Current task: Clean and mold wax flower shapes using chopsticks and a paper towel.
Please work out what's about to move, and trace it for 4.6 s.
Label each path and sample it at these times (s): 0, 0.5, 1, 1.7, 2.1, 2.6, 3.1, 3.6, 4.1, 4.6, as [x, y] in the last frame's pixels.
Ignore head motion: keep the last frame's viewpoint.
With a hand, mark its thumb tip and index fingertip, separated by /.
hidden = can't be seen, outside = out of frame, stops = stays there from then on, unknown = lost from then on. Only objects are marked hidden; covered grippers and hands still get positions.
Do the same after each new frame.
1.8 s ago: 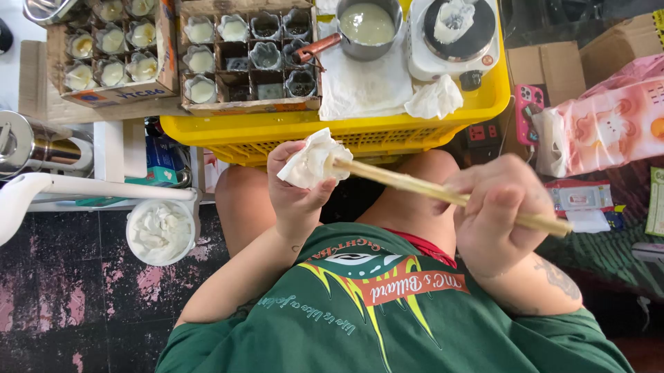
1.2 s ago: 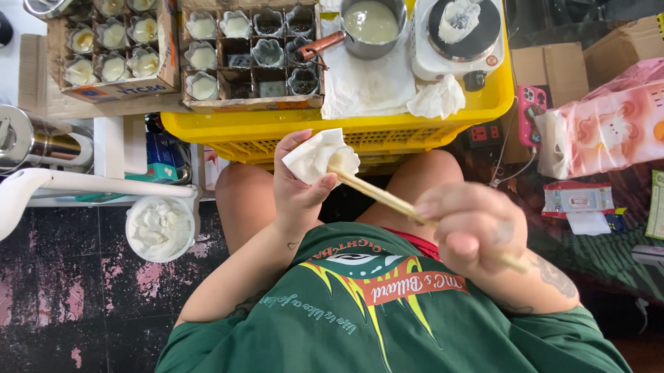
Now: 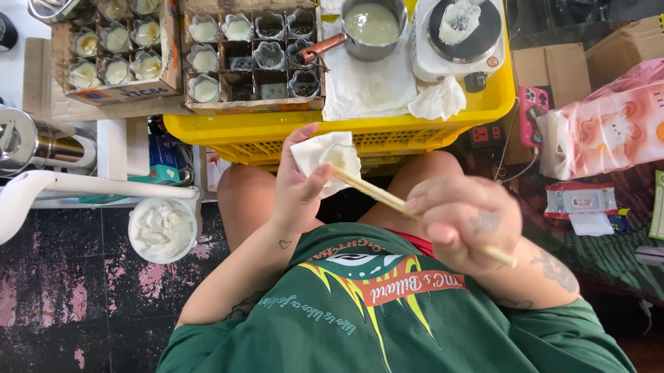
wooden chopsticks: [422, 216] [456, 130] [462, 132] [457, 169] [449, 182] [487, 186] [511, 172] [509, 167] [505, 171] [510, 181]
folded white paper towel: [323, 160] [339, 186] [341, 186] [341, 177] [344, 179] [336, 166] stops
clear flower-shaped mold: [339, 164] [350, 186] [352, 186] [353, 181] [355, 185] [347, 168] [345, 167] [343, 166] [348, 171] [349, 171]
left hand: [327, 167]/[313, 129] [344, 168]/[346, 147] [345, 170]/[345, 147] [344, 174]/[341, 134] [346, 178]/[345, 134] [335, 170]/[330, 122] [335, 168]/[327, 121] [330, 165]/[326, 122] [336, 171]/[327, 123] [341, 175]/[326, 123]
right hand: [432, 225]/[429, 220] [487, 80]/[464, 127] [504, 80]/[476, 128] [483, 146]/[463, 173] [459, 166]/[462, 185] [556, 182]/[501, 189] [632, 157]/[558, 170] [631, 152]/[561, 165] [602, 157]/[535, 175] [607, 164]/[544, 184]

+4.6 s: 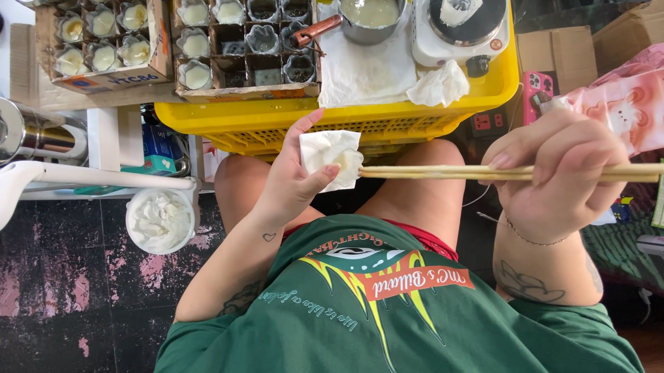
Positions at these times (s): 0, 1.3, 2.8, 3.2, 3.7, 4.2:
wooden chopsticks: [508, 173] outside [427, 13] [418, 22] [417, 24] [404, 14]
folded white paper towel: [330, 159] outside outside outside outside outside
clear flower-shaped mold: [344, 164] outside hidden hidden hidden outside
left hand: [336, 168]/[320, 114] outside outside outside [370, 2]/outside outside
right hand: [609, 156]/[543, 176] [440, 28]/[417, 42] [445, 29]/[431, 49] [437, 35]/[426, 58] [431, 36]/[420, 58] [392, 30]/[397, 31]

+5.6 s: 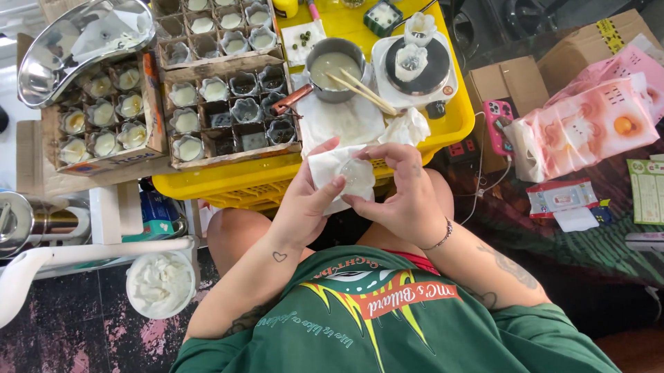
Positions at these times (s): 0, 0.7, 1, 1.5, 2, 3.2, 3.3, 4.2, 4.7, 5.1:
folded white paper towel: [340, 177] [309, 202] [301, 206] [304, 202] [311, 205] [312, 206] [312, 206] [310, 209] [316, 213] [321, 212]
clear flower-shaped mold: [356, 174] [463, 60] [447, 57] [443, 47] stops
left hand: [340, 178]/[335, 141] [291, 186]/[314, 178] [280, 189]/[303, 180] [284, 187]/[307, 178] [293, 188]/[314, 180] [293, 189]/[314, 181] [294, 189]/[315, 181] [290, 193]/[311, 186] [299, 196]/[319, 188] [305, 194]/[324, 187]
right hand: [347, 200]/[376, 153] [442, 80]/[475, 47] [432, 78]/[454, 43] [442, 93]/[473, 70] [423, 115]/[440, 115] [418, 121]/[433, 115] [391, 135]/[405, 118] [420, 122]/[424, 102] [413, 88]/[402, 41] [415, 89]/[405, 57]

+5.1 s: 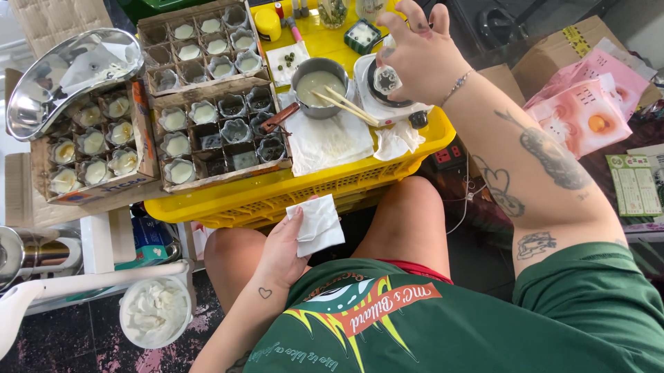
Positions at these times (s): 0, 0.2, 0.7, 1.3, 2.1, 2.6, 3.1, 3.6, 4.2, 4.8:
wooden chopsticks: [345, 105] [345, 105] [345, 105] [345, 105] [342, 73] [358, 66] [383, 63] [382, 67] [430, 114] [416, 200]
folded white paper towel: [316, 225] [319, 223] [352, 199] [338, 216] [299, 239] [311, 230] [328, 185] [337, 145] [348, 131] [346, 216]
wax-coated flower-shaped mold: [388, 79] [387, 81] [390, 178] [342, 230] [289, 241] [305, 229] [327, 183] [338, 141] [350, 130] [350, 222]
left hand: [299, 208]/[318, 200] [302, 208]/[319, 199] [333, 184]/[352, 171] [342, 234]/[335, 190] [281, 245]/[298, 213] [298, 232]/[311, 204] [320, 181]/[328, 169] [325, 135]/[332, 132] [329, 123]/[341, 119] [340, 210]/[347, 205]
right hand: [398, 98]/[386, 69] [399, 96]/[390, 73] [400, 199]/[386, 159] [352, 243]/[336, 206] [347, 52]/[350, 67] [353, 41]/[357, 65] [372, 47]/[388, 62] [383, 44]/[385, 64] [486, 81]/[457, 112] [402, 186]/[399, 198]

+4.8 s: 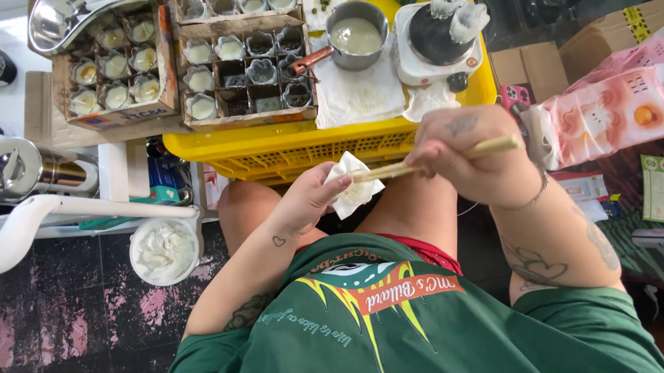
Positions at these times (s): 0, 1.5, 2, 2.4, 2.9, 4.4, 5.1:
wooden chopsticks: [436, 161] [438, 224] [433, 217] [439, 192] [433, 177] [427, 238] [432, 240]
folded white paper towel: [354, 184] [350, 192] [347, 194] [354, 211] [347, 198] [336, 185] [341, 193]
wax-coated flower-shaped mold: [358, 186] [355, 195] [353, 195] [357, 213] [353, 199] [342, 187] [345, 195]
left hand: [348, 177]/[356, 175] [345, 196]/[345, 179] [339, 195]/[343, 180] [347, 204]/[355, 199] [341, 193]/[347, 182] [334, 200]/[326, 174] [337, 202]/[334, 181]
right hand: [422, 147]/[416, 162] [463, 200]/[444, 218] [444, 210]/[433, 217] [455, 161]/[445, 183] [432, 144]/[424, 174] [439, 234]/[433, 230] [450, 256]/[439, 236]

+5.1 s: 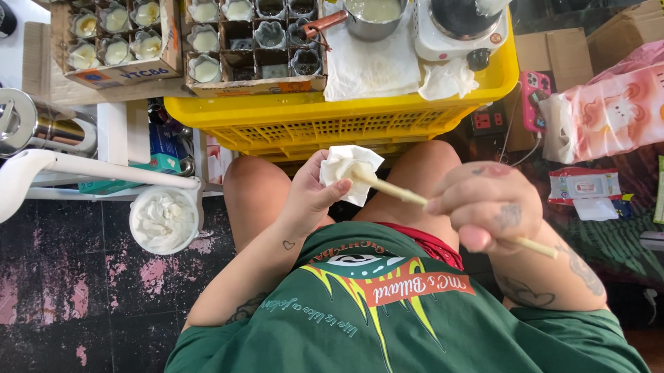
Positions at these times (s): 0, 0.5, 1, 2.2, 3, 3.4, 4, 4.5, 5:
wooden chopsticks: [452, 211] [451, 194] [444, 190] [461, 210] [420, 163] [428, 184] [444, 165] [454, 196] [456, 181]
folded white paper towel: [351, 172] [347, 171] [342, 167] [359, 189] [368, 210] [368, 211] [361, 194] [335, 168] [331, 167]
wax-coated flower-shaped mold: [355, 174] [354, 173] [349, 169] [363, 189] [368, 207] [369, 209] [366, 192] [349, 174] [347, 170]
left hand: [346, 181]/[344, 159] [346, 181]/[340, 159] [343, 176]/[335, 156] [345, 194]/[355, 167] [348, 210]/[366, 188] [354, 210]/[367, 191] [355, 206]/[352, 180] [346, 193]/[326, 162] [347, 190]/[323, 161]
right hand: [466, 236]/[453, 217] [457, 197]/[457, 207] [468, 168]/[445, 186] [452, 211]/[446, 205] [380, 169]/[398, 177] [387, 191]/[405, 189] [408, 150]/[418, 170] [476, 180]/[448, 198] [517, 151]/[475, 174]

